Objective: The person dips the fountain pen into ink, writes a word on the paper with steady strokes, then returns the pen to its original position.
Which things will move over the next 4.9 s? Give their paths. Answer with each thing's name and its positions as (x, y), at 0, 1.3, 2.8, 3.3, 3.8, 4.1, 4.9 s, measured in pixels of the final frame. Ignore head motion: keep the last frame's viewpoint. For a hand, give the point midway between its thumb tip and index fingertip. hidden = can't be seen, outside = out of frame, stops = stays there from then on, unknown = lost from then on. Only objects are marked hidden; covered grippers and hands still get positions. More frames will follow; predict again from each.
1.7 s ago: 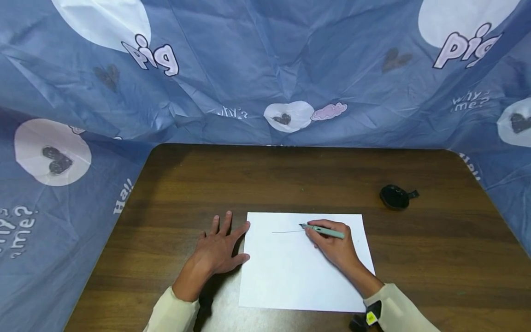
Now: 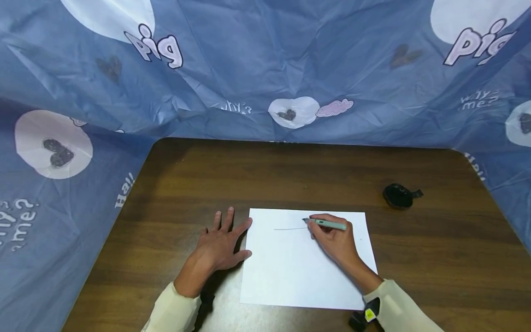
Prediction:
mint green fountain pen: (325, 223) (323, 229) (318, 244) (314, 248) (309, 253) (304, 258) (293, 271)
right hand: (304, 218) (301, 223) (295, 237) (292, 242) (287, 247) (282, 253) (272, 265)

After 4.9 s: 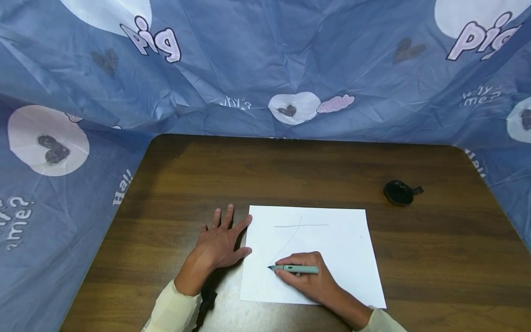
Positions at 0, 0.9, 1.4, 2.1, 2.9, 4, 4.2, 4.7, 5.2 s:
mint green fountain pen: (294, 268) (321, 235) (321, 234) (321, 235) (331, 247) (350, 265) stops
right hand: (272, 263) (298, 227) (300, 226) (299, 226) (307, 236) (324, 251) stops

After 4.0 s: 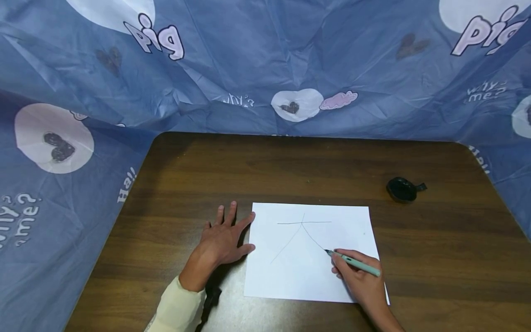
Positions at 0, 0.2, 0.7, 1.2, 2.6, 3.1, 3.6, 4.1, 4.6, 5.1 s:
mint green fountain pen: (353, 262) (353, 261) (353, 262) (354, 263) (366, 268) (367, 267) (376, 262) (378, 252) (405, 235) (431, 219)
right hand: (327, 248) (327, 248) (327, 249) (328, 250) (338, 252) (341, 251) (350, 246) (360, 236) (386, 222) (415, 209)

